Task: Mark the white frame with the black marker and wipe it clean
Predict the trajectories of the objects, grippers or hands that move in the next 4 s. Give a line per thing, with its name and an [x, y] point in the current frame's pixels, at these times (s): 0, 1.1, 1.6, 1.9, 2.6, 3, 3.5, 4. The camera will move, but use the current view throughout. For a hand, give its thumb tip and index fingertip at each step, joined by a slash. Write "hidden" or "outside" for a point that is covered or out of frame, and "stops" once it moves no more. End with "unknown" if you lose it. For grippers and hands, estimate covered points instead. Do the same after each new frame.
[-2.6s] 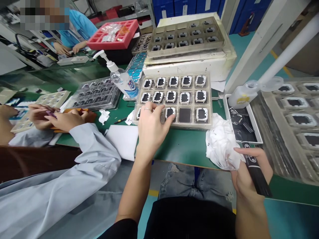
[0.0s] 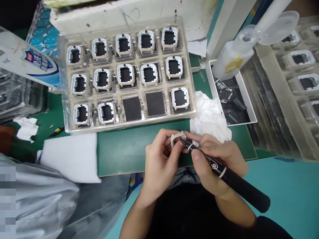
black marker: [227, 175] [214, 185] [221, 184] [222, 183] [222, 183] [224, 183] [231, 181] [225, 185]
right hand: [190, 152]/[204, 164] [184, 150]/[188, 164] [188, 151]/[194, 167] [189, 153]/[195, 162] [190, 151]/[194, 161] [190, 150]/[195, 157] [196, 153]/[207, 166] [190, 155]/[193, 167]

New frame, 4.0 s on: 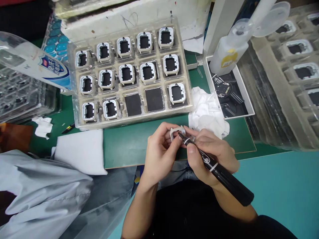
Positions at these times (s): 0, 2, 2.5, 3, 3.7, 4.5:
black marker: [218, 171] [282, 156] [249, 137] [290, 151] [293, 5] [292, 8]
white wiping cloth: [207, 114] [207, 114] [209, 123] [218, 127] [212, 108] [212, 106]
white square frame: [177, 134] [169, 135] [171, 136] [173, 138] [175, 142] [177, 143]
left hand: [184, 135]/[181, 133] [176, 129]/[171, 131] [179, 133]/[173, 132] [181, 135]/[176, 133] [186, 139]/[181, 136] [186, 141]/[184, 139]
right hand: [187, 146]/[188, 155] [249, 138]/[260, 129] [217, 131]/[221, 123] [251, 136]/[260, 135] outside [243, 30]/outside

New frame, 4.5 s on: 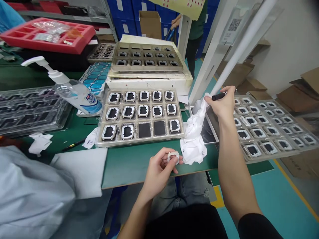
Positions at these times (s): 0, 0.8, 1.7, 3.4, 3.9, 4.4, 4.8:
black marker: [222, 95] [223, 92] [240, 132] [224, 175] [225, 177] [216, 170] [209, 165]
white wiping cloth: [194, 135] [193, 133] [199, 138] [201, 147] [201, 149] [196, 144] [193, 141]
white square frame: [173, 158] [173, 158] [172, 158] [191, 164] [190, 165] [174, 156] [174, 155]
left hand: [180, 156]/[178, 156] [180, 156]/[176, 155] [179, 156]/[176, 156] [194, 164]/[189, 162] [192, 164]/[189, 162] [178, 155]/[176, 153] [178, 153]/[176, 153]
right hand: [205, 98]/[221, 91] [206, 98]/[218, 90] [225, 126]/[230, 125] [202, 168]/[210, 167] [207, 164]/[217, 163] unknown

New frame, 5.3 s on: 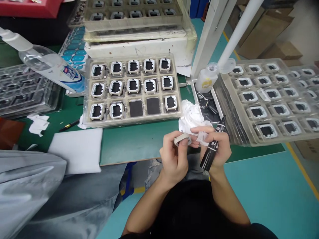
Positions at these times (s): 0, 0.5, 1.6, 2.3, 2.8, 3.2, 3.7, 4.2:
black marker: [213, 145] [212, 143] [205, 145] [197, 139] [198, 137] [198, 136] [205, 136] [202, 135]
white wiping cloth: [193, 120] [193, 120] [190, 122] [187, 119] stops
white square frame: [182, 139] [184, 141] [174, 133] [177, 132] [178, 132] [179, 131] [179, 136] [179, 135]
left hand: [185, 141]/[184, 136] [187, 143]/[187, 137] [178, 131]/[178, 131] [180, 132]/[182, 131] [178, 133]/[183, 131] [179, 133]/[185, 130] [183, 133]/[184, 134] [183, 134]/[184, 133]
right hand: [197, 137]/[204, 142] [196, 138]/[202, 130] [186, 136]/[191, 132] [181, 136]/[184, 134] [181, 134]/[184, 135] [181, 134]/[183, 134] [183, 133]/[192, 130] [179, 134]/[188, 131]

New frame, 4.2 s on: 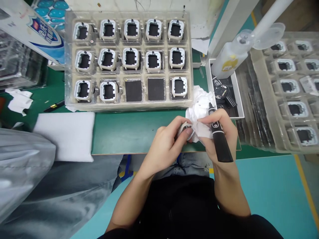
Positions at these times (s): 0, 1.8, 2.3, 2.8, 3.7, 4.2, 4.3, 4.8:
black marker: [219, 134] [228, 137] hidden hidden [245, 151] [295, 196] [288, 184] [246, 178]
white wiping cloth: [200, 112] [203, 112] hidden hidden [207, 122] [223, 129] [221, 127] [214, 122]
white square frame: [186, 129] [186, 128] [185, 128] [183, 129] [180, 130] [179, 130] [179, 131] [177, 128]
left hand: [192, 129]/[193, 128] [188, 128]/[190, 127] [189, 128]/[190, 128] [187, 128]/[188, 129] [185, 130]/[186, 128] [184, 131]/[182, 128] [184, 131]/[183, 128] [182, 127]/[182, 126]
right hand: [188, 129]/[200, 126] [195, 127]/[206, 128] unknown

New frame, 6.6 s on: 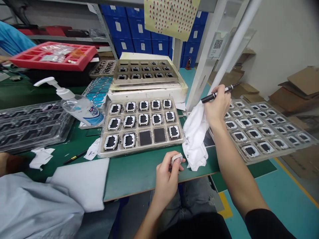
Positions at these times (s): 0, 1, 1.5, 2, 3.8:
black marker: [217, 94] [204, 114] [216, 102] [226, 120] hidden
left hand: [178, 158]/[181, 157] [178, 158]/[182, 158] [179, 158]/[182, 158] [179, 158]/[182, 157] [205, 161]/[206, 156]
right hand: [210, 101]/[211, 94] [199, 114]/[197, 107] [210, 105]/[211, 102] [211, 123]/[217, 120] unknown

